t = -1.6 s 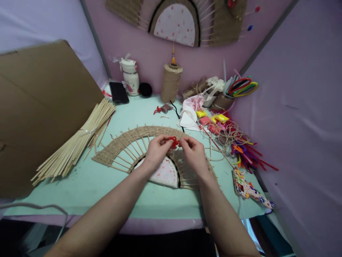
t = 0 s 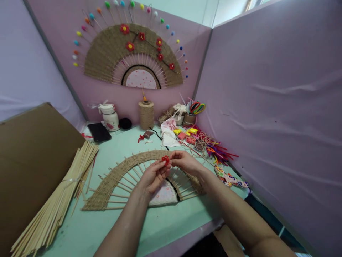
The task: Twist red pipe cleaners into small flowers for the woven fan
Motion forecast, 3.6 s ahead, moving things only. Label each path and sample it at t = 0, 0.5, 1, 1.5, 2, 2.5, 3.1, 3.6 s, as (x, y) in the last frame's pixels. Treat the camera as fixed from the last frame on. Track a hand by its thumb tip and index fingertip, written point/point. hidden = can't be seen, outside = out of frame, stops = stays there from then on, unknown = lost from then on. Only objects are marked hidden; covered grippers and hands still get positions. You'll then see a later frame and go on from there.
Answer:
red pipe cleaner flower: (166, 161) (161, 160) (161, 162) stops
left hand: (166, 163)/(166, 159) (161, 161)/(160, 158) (161, 164)/(159, 161) (161, 166)/(159, 163) (163, 164)/(160, 164) stops
right hand: (168, 162)/(169, 160) (174, 141)/(173, 140) (176, 128)/(177, 126) (174, 131)/(173, 128) (183, 132)/(183, 131) (184, 132)/(184, 133) (182, 127)/(183, 126) (180, 128)/(181, 126)

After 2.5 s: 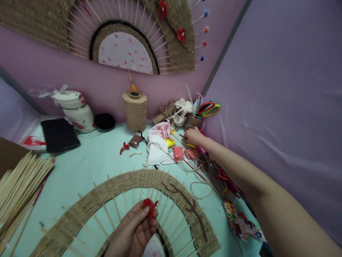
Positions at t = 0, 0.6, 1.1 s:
right hand: (186, 139)/(185, 140) (183, 130)/(185, 129) (180, 131)/(181, 128)

